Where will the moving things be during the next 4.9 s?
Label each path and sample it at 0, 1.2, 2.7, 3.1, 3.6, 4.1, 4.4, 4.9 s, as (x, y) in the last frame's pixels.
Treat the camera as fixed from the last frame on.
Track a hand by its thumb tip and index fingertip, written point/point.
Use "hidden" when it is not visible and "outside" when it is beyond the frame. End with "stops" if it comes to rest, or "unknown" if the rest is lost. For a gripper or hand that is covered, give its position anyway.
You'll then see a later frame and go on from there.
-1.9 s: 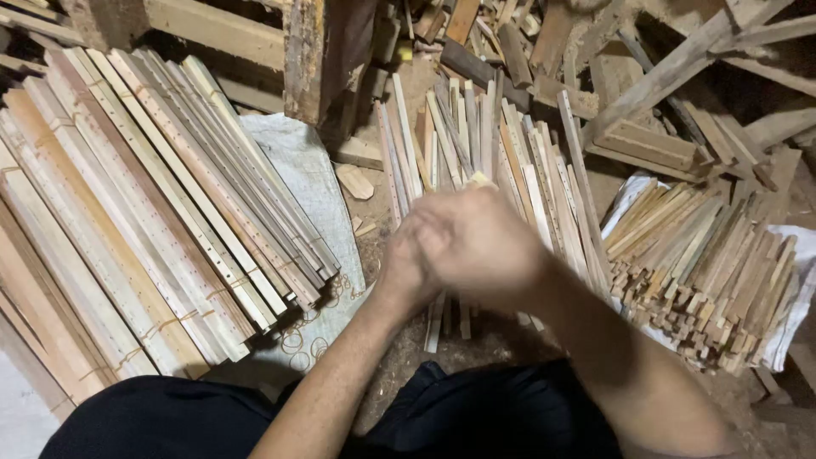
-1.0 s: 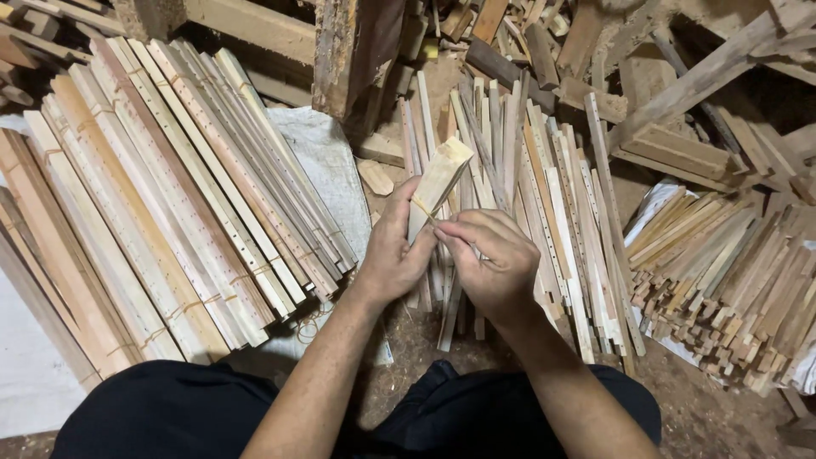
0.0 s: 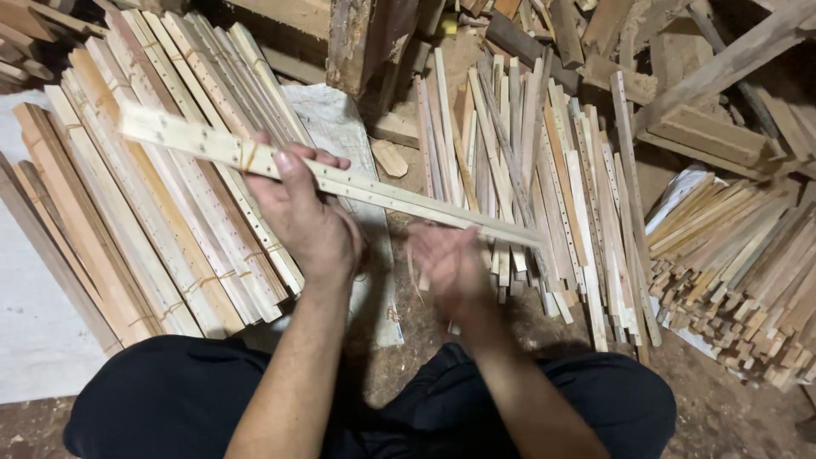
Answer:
pair of pale drilled wooden slats: (325, 179) (379, 175) (462, 202) (477, 206) (522, 211) (482, 185) (514, 205) (508, 180)
tan rubber band: hidden hidden (498, 187) (519, 184) (552, 181) (498, 211) (541, 210) hidden
left hand: (279, 152)/(261, 132) (400, 180)/(389, 144) (483, 203)/(482, 181) (503, 219)/(507, 191) (539, 231)/(542, 207) (498, 193)/(500, 153) (527, 220)/(528, 198) (519, 197)/(514, 167)
right hand: (482, 216)/(430, 222) (410, 263)/(405, 266) (546, 154)/(540, 171) (507, 165)/(499, 174) (569, 169)/(554, 168) (521, 233)/(519, 252) (575, 163)/(571, 171) (490, 232)/(480, 226)

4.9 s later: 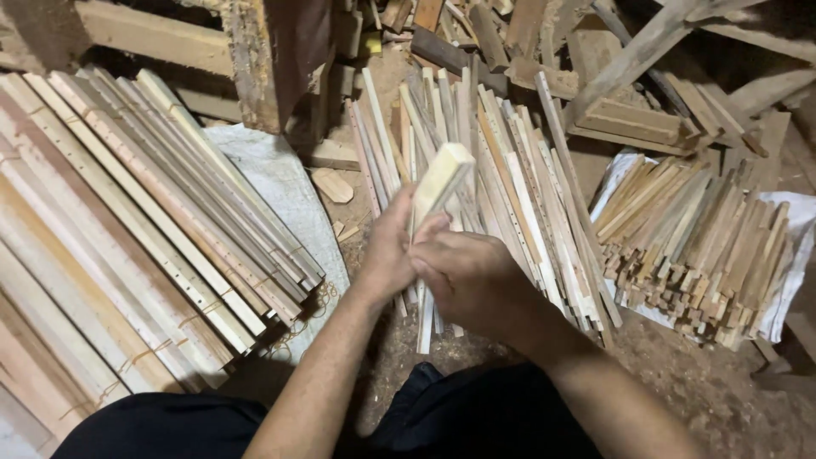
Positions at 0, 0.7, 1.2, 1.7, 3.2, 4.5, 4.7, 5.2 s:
pair of pale drilled wooden slats: (423, 210) (402, 220) (311, 200) (216, 197) (169, 193) stops
pair of cream drilled wooden slats: hidden hidden hidden hidden (448, 174) (416, 201) (417, 201) (439, 196)
left hand: (445, 221)/(434, 191) (409, 220)/(388, 168) (253, 152)/(258, 145) (231, 244)/(220, 241) (369, 228)/(379, 226) (414, 265)/(413, 266) (414, 264)/(413, 265) (419, 254)/(419, 261)
right hand: (417, 266)/(409, 260) (389, 269)/(397, 285) (357, 351)/(352, 327) (286, 322)/(284, 303) (458, 245)/(469, 233) (449, 253)/(458, 249) (444, 268)/(456, 273) (453, 269)/(456, 269)

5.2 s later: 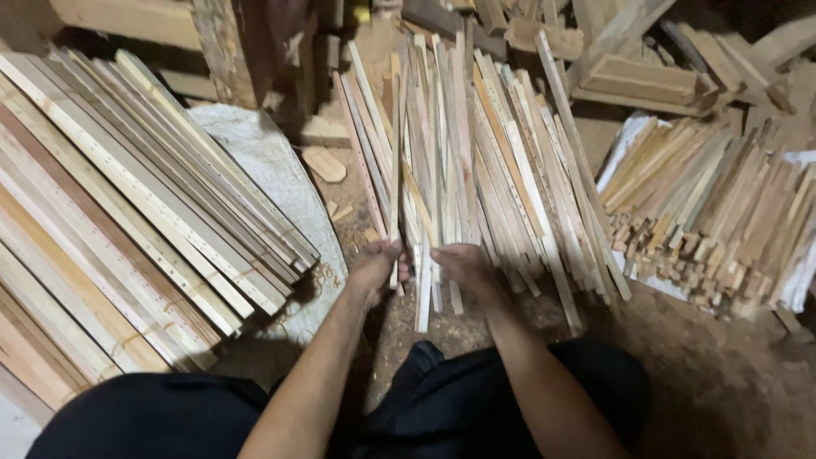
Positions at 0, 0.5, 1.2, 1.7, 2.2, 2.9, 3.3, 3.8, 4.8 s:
pair of cream drilled wooden slats: (414, 179) (397, 185) (357, 168) (194, 236) (152, 255) (146, 265) (146, 270) (193, 292) (188, 289)
tan rubber band: hidden hidden hidden hidden hidden hidden hidden (256, 249) (296, 225)
left hand: (397, 242)/(398, 248) (400, 253)/(398, 252) (355, 233)/(354, 208) (205, 244)/(197, 199) (158, 264)/(165, 230) (166, 265)/(168, 237) (159, 269)/(166, 240) (196, 305)/(175, 215) (179, 275)/(218, 256)
right hand: (432, 255)/(437, 255) (407, 272)/(409, 266) (348, 313)/(345, 289) (304, 339)/(304, 331) (318, 321)/(323, 309) (316, 299)/(321, 301) (299, 286)/(298, 277) (250, 247)/(259, 243) (357, 227)/(353, 242)

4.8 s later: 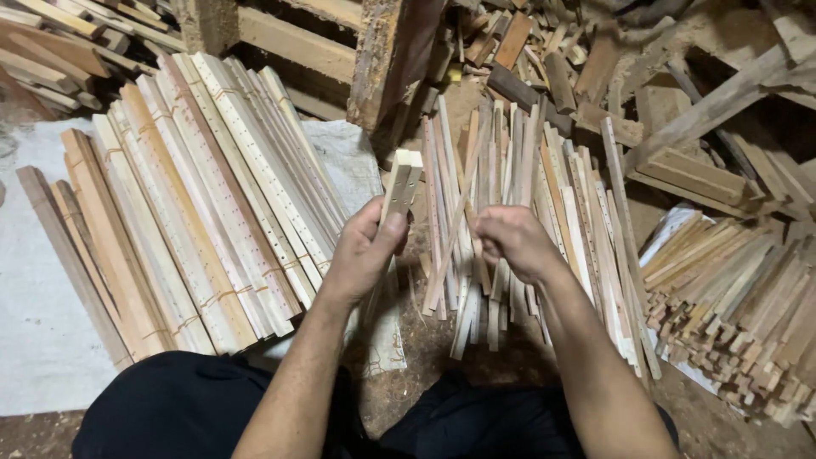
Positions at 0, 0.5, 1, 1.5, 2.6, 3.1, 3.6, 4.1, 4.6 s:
pair of cream drilled wooden slats: (389, 229) (422, 222) (375, 213) (539, 173) (377, 213) (372, 209) (391, 224) (405, 238) (417, 233)
tan rubber band: hidden hidden hidden hidden hidden hidden (428, 248) (436, 224) (442, 199)
left hand: (397, 216)/(408, 214) (444, 228)/(437, 215) (391, 204)/(390, 188) (393, 217)/(409, 236) (390, 219)/(391, 210) (379, 212)/(386, 206) (406, 224)/(403, 212) (420, 238)/(427, 216) (429, 241)/(431, 222)
right hand: (480, 224)/(474, 234) (392, 291)/(403, 298) (395, 307)/(391, 317) (566, 163)/(559, 161) (374, 297)/(371, 292) (391, 269)/(394, 269) (433, 232)/(425, 233) (442, 212)/(438, 220) (474, 162)/(441, 147)

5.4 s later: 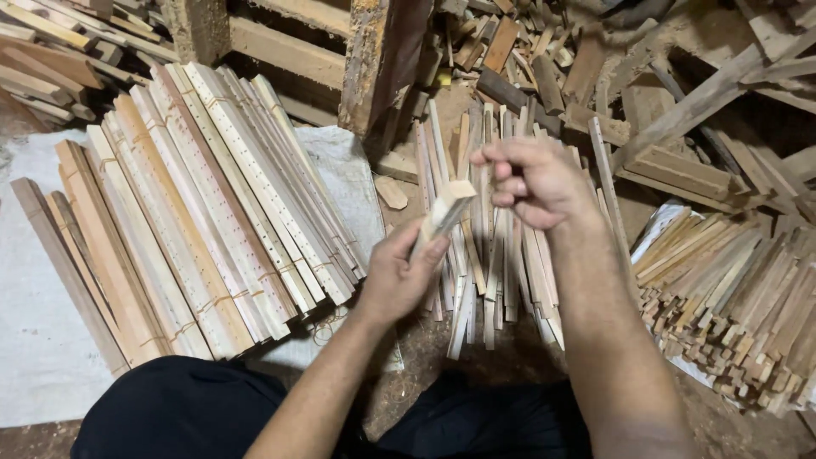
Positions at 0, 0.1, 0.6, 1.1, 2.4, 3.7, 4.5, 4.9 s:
pair of cream drilled wooden slats: (428, 236) (435, 230) (398, 218) (404, 220) (232, 209) (163, 242) (160, 228) (160, 228)
tan rubber band: (469, 204) (461, 192) (412, 220) hidden hidden hidden hidden hidden
left hand: (443, 244)/(444, 226) (449, 240)/(451, 226) (413, 218)/(401, 181) (428, 210)/(417, 178) (227, 236)/(211, 225) (169, 264)/(157, 260) (428, 252)/(430, 258) (437, 264)/(433, 262)
right hand: (495, 149)/(484, 156) (481, 142)/(468, 150) (458, 237)/(442, 230) (403, 271)/(397, 266) (260, 305)/(260, 285) (211, 336)/(221, 339) (438, 273)/(445, 276) (440, 274)/(448, 280)

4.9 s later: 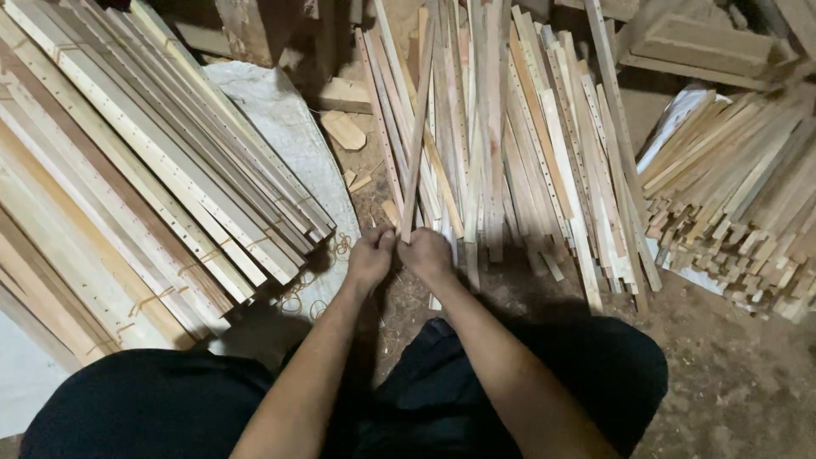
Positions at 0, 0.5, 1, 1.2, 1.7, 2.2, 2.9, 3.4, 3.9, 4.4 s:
pair of brown and orange wooden slats: (417, 134) (402, 136) (401, 165) (395, 171) (392, 180) (396, 187) (298, 178) (286, 205) (280, 201) (306, 228)
left hand: (391, 235)/(389, 230) (388, 230)/(396, 231) (385, 248)/(375, 243) (379, 248)/(385, 249) (369, 253)/(375, 250) (377, 258)/(380, 266) (200, 240)/(241, 180) (206, 258)/(237, 240) (206, 250)/(230, 230) (283, 288)/(274, 264)
right hand: (398, 245)/(411, 248) (446, 228)/(455, 197) (420, 233)/(425, 228) (413, 263)/(413, 248) (381, 271)/(387, 257) (380, 282)/(384, 267) (324, 321)/(312, 301) (347, 285)/(354, 284) (332, 277)/(332, 269) (300, 277)/(300, 266)

